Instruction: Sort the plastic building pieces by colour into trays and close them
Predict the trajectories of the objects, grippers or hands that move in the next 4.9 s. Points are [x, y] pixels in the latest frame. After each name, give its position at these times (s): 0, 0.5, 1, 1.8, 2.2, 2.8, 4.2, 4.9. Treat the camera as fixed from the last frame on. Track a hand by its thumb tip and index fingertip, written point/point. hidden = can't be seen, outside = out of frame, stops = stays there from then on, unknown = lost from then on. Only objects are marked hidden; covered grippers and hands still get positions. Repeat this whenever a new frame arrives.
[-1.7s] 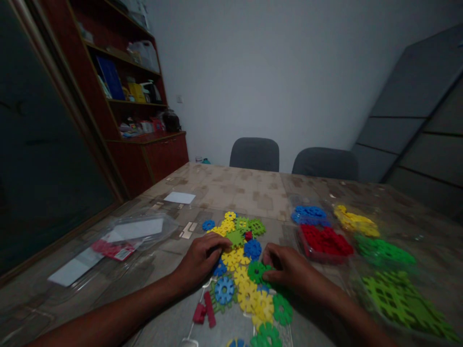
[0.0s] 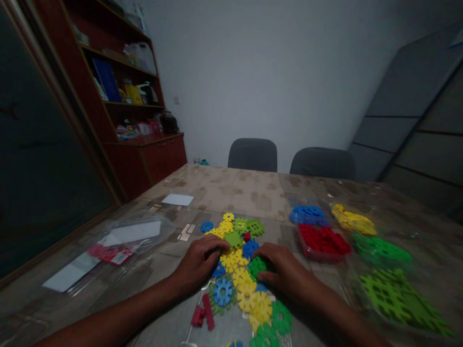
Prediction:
bunch of green gears: [258, 268] [257, 270] [257, 273] [316, 227] [392, 242] hidden hidden hidden
left hand: [219, 250]/[229, 254] [220, 248]/[229, 252] [220, 249]/[229, 254] [220, 248]/[229, 254] [220, 248]/[229, 252] [214, 241]/[220, 231] [222, 250]/[228, 251] [231, 287]/[241, 281]
right hand: [263, 277]/[252, 263] [262, 286]/[252, 263] [260, 290]/[252, 262] [311, 236]/[314, 233] [392, 218]/[397, 230] [311, 242]/[303, 239] [262, 306]/[250, 281] [257, 323]/[252, 294]

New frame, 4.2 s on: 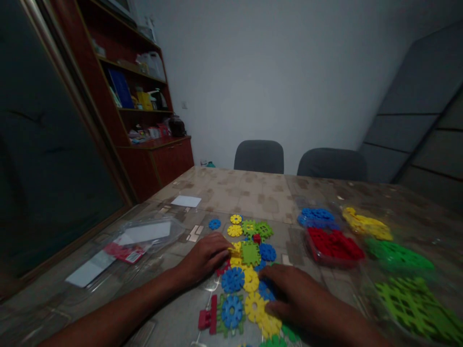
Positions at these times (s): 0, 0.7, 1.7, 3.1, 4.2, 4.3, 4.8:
left hand: [230, 252]/[236, 254] [240, 289]/[249, 284] [237, 295]/[250, 298] [228, 252]/[239, 249] [209, 239]/[217, 230] [217, 240]/[225, 229] [236, 237]/[247, 223]
right hand: [271, 310]/[259, 284] [266, 328]/[261, 298] [257, 319]/[248, 296] [336, 233]/[326, 231] [268, 286]/[262, 291] stops

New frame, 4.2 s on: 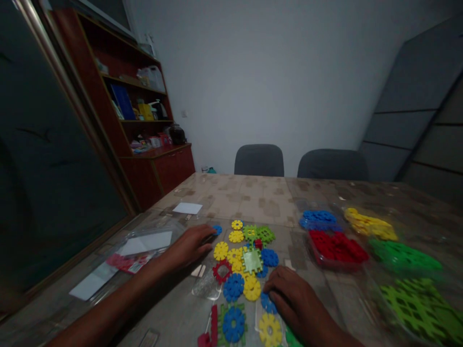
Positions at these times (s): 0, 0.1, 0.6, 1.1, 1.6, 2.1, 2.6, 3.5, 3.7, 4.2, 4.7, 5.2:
bunch of small yellow gears: [237, 234] [237, 234] [237, 234] [237, 234] [235, 236] [235, 238] [233, 236] [235, 260] [234, 262] [239, 260] [263, 286] [268, 283]
left hand: [210, 246]/[218, 236] [218, 247]/[226, 235] [237, 242]/[248, 228] [229, 237]/[237, 230] [233, 232]/[235, 233] [235, 247]/[238, 235] [236, 244]/[232, 235] [228, 272]/[238, 255] [228, 271]/[233, 255] [236, 267]/[237, 255] [252, 293]/[253, 280] [213, 258]/[218, 248]
right hand: [271, 293]/[265, 298] [271, 292]/[265, 299] [272, 292]/[264, 298] [272, 292]/[265, 297] [272, 291]/[264, 297] [271, 291]/[264, 298] [272, 291]/[264, 297] [272, 292]/[264, 297] [272, 291]/[264, 297] [273, 286]/[264, 286] [269, 291]/[268, 294] [273, 290]/[269, 290]

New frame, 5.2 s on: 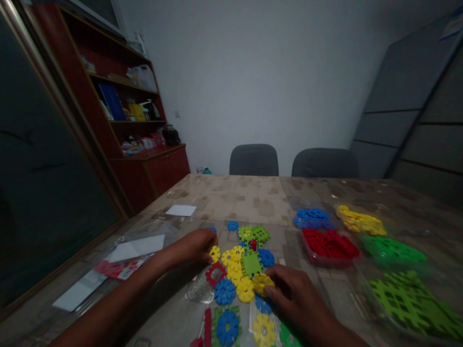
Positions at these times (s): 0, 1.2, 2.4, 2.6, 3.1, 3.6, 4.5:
bunch of small yellow gears: [263, 283] [259, 285] [367, 219] hidden hidden hidden hidden
bunch of blue gears: [266, 257] [266, 257] [266, 257] [266, 257] [266, 257] [269, 264] [269, 270]
lime green square piece: [252, 264] [252, 264] [256, 261] [253, 262] [249, 263] [250, 265] [239, 254]
left hand: [208, 260]/[212, 250] [250, 298]/[252, 286] [242, 266]/[248, 267] [239, 257]/[245, 258] [245, 283]/[254, 249] [249, 277]/[252, 264] [231, 248]/[239, 248]
right hand: [268, 290]/[264, 290] [265, 294]/[259, 285] [378, 201]/[382, 208] [362, 205]/[359, 208] [280, 291]/[268, 259] [266, 273]/[264, 261] [278, 278]/[272, 268]

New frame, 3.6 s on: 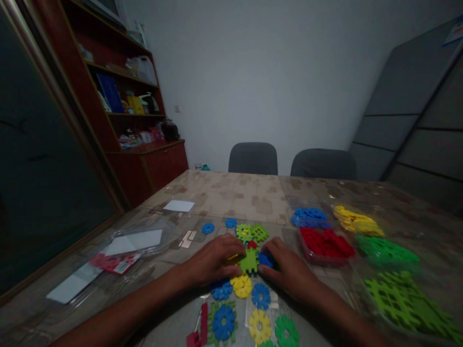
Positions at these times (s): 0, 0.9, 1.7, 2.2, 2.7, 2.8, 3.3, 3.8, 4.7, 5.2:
bunch of blue gears: [265, 260] [266, 267] [267, 271] [266, 274] [265, 274] [265, 274] [262, 271] [265, 295] [261, 301] [284, 268]
lime green square piece: [248, 261] [237, 250] [241, 254] [236, 248] stops
left hand: [246, 273]/[249, 260] [228, 244]/[237, 244] [236, 269]/[244, 246] [231, 261]/[239, 242] [229, 255]/[240, 241] [229, 254]/[239, 240] [231, 257]/[241, 249] stops
right hand: [262, 269]/[261, 258] [274, 275]/[268, 264] [270, 270]/[264, 262] [277, 280]/[272, 269] [275, 279]/[273, 274] [270, 274]/[268, 269] [266, 280]/[267, 273] [274, 305]/[267, 300] [268, 315]/[261, 295] [283, 278]/[281, 268]

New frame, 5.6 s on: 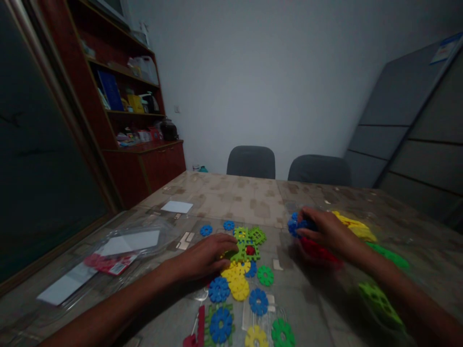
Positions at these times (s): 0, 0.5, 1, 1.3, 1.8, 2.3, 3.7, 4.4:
blue gear: [258, 302] [258, 302] [258, 302] [258, 302] [259, 302] [263, 300] [260, 300] [254, 293]
blue gear: [218, 290] [218, 290] [218, 290] [220, 291] [221, 294] [215, 313] [235, 291] [247, 290]
left hand: [229, 263]/[240, 255] [228, 263]/[238, 256] [214, 277]/[219, 274] [208, 312]/[217, 286] [211, 304]/[219, 288] [203, 321]/[210, 314] [224, 294]/[229, 297] [223, 319]/[233, 302]
right hand: [301, 231]/[301, 227] [319, 197]/[316, 197] [276, 293]/[272, 296] [267, 321]/[259, 302] [266, 320]/[259, 297] [267, 318]/[264, 296] [268, 310]/[259, 294] [256, 298]/[256, 299]

